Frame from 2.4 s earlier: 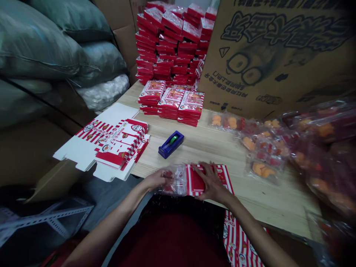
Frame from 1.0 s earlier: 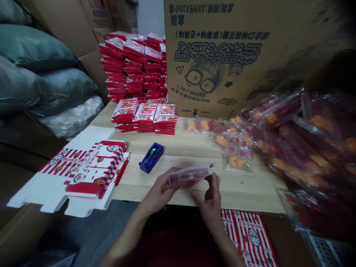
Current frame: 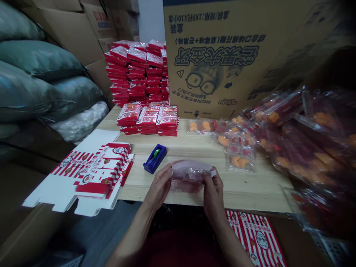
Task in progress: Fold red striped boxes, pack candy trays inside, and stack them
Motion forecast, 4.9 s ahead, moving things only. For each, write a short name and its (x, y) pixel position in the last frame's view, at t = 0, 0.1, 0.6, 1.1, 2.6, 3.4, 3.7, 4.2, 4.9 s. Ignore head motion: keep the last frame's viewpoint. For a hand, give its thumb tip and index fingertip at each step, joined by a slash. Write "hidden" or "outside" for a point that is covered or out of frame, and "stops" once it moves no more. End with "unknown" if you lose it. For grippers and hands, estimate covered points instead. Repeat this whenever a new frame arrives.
red striped box: (189, 178) (188, 179) (190, 202) (188, 216) (189, 219) (188, 217) (190, 221) stops
plastic-wrapped candy tray: (190, 173) (190, 174) (190, 184) (187, 193) hidden hidden hidden hidden hidden
left hand: (173, 169)/(181, 163) (176, 171)/(182, 164) (176, 178)/(179, 177) unknown
right hand: (204, 172)/(203, 174) (203, 171)/(202, 172) (211, 183)/(200, 171) (200, 188)/(191, 186) (198, 198)/(192, 192) (199, 194)/(191, 190) (202, 204)/(195, 193) (202, 206)/(196, 191) (203, 204)/(198, 188)

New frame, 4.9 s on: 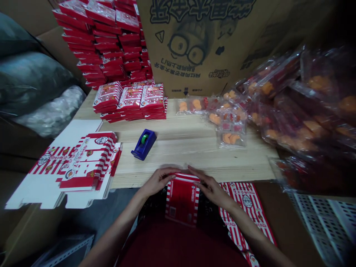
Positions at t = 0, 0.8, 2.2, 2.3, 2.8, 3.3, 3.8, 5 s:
red striped box: (182, 200) (182, 197) (180, 158) (179, 159) (181, 158) (185, 155) (174, 160) (127, 93)
left hand: (178, 177)/(184, 172) (180, 178)/(186, 171) (134, 151)/(136, 155) (133, 156)/(135, 159) (171, 156)/(170, 148) (182, 148)/(171, 135) (160, 153)/(164, 151) (138, 101)/(132, 96)
right hand: (194, 183)/(189, 169) (195, 180)/(192, 175) (191, 160)/(185, 153) (191, 160)/(185, 153) (190, 158)/(182, 155) (191, 157)/(184, 148) (183, 175)/(172, 169) unknown

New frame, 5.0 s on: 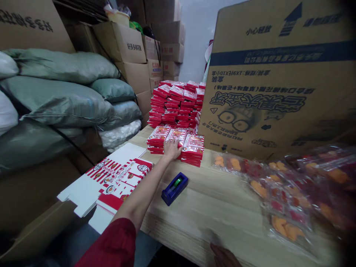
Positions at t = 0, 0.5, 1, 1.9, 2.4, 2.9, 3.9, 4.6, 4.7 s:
red striped box: (126, 182) (128, 181) (132, 167) (225, 260) (227, 247) outside (225, 263) (227, 266) outside
left hand: (184, 146)/(180, 140) (145, 190)/(133, 174) (120, 182)/(124, 178) (211, 232)/(214, 216) (222, 257)/(214, 231) outside (203, 239)/(209, 232) (206, 249)/(215, 255) (204, 243)/(213, 249)

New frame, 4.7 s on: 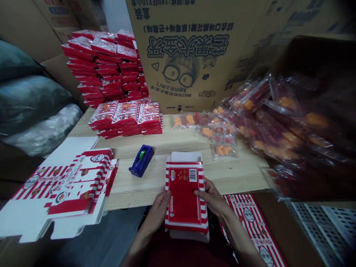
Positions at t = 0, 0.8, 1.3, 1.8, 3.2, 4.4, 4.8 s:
red striped box: (185, 196) (180, 207) (172, 213) (176, 218) (186, 220) (185, 220) (183, 208)
left hand: (170, 190)/(179, 188) (159, 179)/(164, 176) (159, 184)/(160, 192) (160, 182)/(159, 175) (177, 183)/(180, 185) (134, 165)/(131, 167) (136, 164)/(135, 168)
right hand: (194, 192)/(191, 180) (191, 183)/(189, 170) (181, 182)/(179, 189) (180, 177)/(179, 165) (187, 183)/(183, 181) (191, 189)/(187, 187) (196, 179)/(193, 176)

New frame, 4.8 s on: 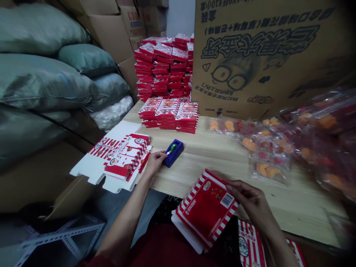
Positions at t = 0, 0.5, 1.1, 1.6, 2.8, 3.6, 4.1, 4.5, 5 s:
red striped box: (206, 209) (202, 193) (213, 172) (215, 179) (212, 177) (210, 178) (208, 179) (211, 184) (212, 190)
plastic-wrapped candy tray: (270, 164) (270, 164) (270, 164) (270, 164) (270, 160) (163, 173) (161, 183) (168, 195) (172, 195)
left hand: (168, 153)/(166, 157) (163, 161)/(162, 165) (214, 165)/(194, 144) (209, 166)/(203, 157) (205, 167)/(207, 157) (152, 185)/(152, 180) (159, 188)/(157, 186) (164, 196)/(163, 194) (167, 198)/(170, 191)
right hand: (228, 187)/(224, 184) (229, 179)/(227, 174) (220, 176)/(216, 168) (237, 172)/(230, 162) (287, 162)/(285, 162) (215, 191)/(214, 163) (207, 196)/(201, 163) (207, 201)/(202, 168) (210, 209)/(200, 174)

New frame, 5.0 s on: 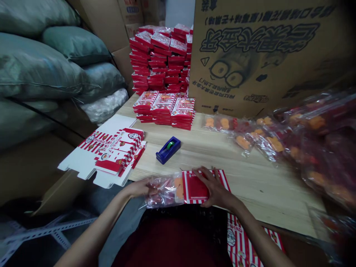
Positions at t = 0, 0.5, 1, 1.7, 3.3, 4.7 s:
red striped box: (204, 186) (204, 184) (201, 189) (201, 173) (192, 207) (191, 215)
plastic-wrapped candy tray: (165, 191) (170, 180) (170, 179) (199, 159) (196, 190) hidden
left hand: (159, 194)/(163, 187) (166, 177)/(165, 174) (168, 174)/(166, 173) (189, 165)/(185, 146) (185, 181)/(187, 178) (186, 187)/(193, 186)
right hand: (202, 204)/(194, 171) (200, 200)/(196, 168) (194, 202)/(198, 171) (191, 186)/(222, 160) unknown

